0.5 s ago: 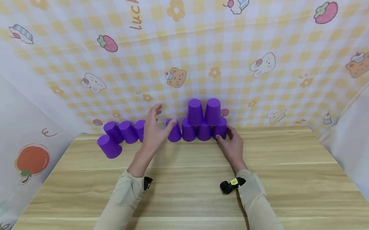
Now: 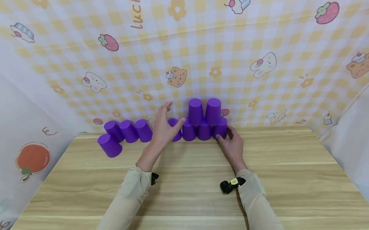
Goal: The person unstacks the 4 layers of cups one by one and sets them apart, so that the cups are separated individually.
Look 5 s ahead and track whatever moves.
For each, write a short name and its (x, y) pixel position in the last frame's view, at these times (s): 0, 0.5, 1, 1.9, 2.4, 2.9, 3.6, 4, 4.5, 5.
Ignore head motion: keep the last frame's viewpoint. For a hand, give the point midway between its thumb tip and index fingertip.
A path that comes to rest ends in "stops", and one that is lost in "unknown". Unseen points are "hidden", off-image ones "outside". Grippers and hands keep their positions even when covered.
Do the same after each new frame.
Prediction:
purple plastic cup: (196, 111) (196, 111) (196, 111) (196, 111) (195, 111) (183, 112) (168, 118) (154, 127) (135, 140) (128, 145)
left hand: (175, 110) (182, 108) (190, 107) (192, 105) (191, 105) (179, 106) (163, 113) (149, 123) (127, 137) (119, 142)

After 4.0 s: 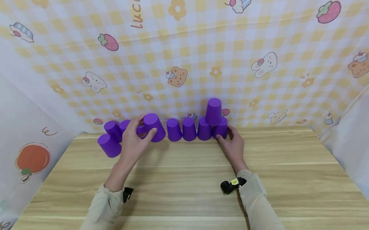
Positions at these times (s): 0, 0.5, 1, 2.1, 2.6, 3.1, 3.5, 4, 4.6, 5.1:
purple plastic cup: (154, 127) (135, 140) (128, 145) (123, 144) stops
left hand: (149, 123) (127, 137) (119, 143) (113, 141) (118, 136) (156, 122) (185, 112) (203, 105) (212, 104) (213, 105)

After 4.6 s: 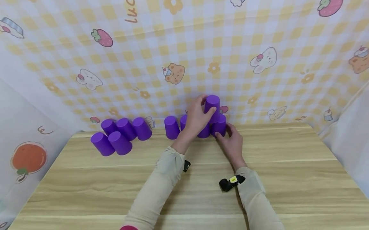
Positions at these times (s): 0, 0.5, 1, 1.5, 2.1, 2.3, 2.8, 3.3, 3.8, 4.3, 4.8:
purple plastic cup: (212, 109) (212, 109) (206, 108) (184, 111) (149, 126) (141, 130) (136, 138) (137, 142) stops
left hand: (210, 101) (211, 102) (203, 102) (180, 106) (140, 122) (134, 127) (127, 135) (130, 140) (130, 141) (129, 139) (124, 136)

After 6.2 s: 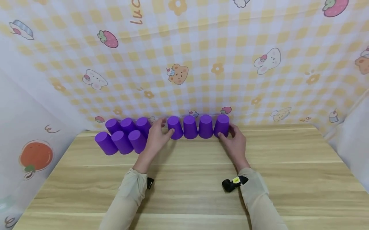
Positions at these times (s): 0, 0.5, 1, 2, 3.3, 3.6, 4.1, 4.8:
purple plastic cup: (175, 127) (175, 128) (175, 130) (162, 147) (121, 160) (114, 160) (112, 158) (111, 156)
left hand: (167, 124) (171, 122) (171, 124) (155, 143) (111, 158) (105, 157) (101, 154) (98, 152)

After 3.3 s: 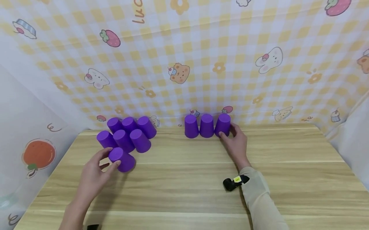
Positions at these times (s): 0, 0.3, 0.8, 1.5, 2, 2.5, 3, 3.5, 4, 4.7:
purple plastic cup: (123, 159) (116, 159) (114, 156) (113, 154) (113, 154) (107, 151) stops
left hand: (113, 156) (107, 155) (103, 153) (100, 150) (98, 151) (99, 145) (137, 137) (168, 131) (184, 120) (189, 121)

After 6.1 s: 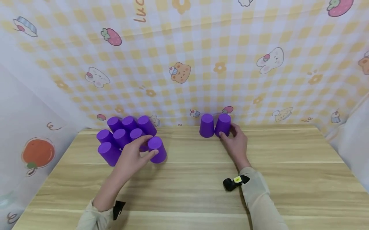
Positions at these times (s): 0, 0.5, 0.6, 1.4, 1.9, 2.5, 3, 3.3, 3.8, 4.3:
purple plastic cup: (157, 149) (136, 156) (135, 155) (138, 156) (137, 156) (128, 155) stops
left hand: (153, 145) (130, 153) (128, 153) (124, 151) (129, 150) (120, 150) (125, 147) (146, 144) (184, 133) (202, 120)

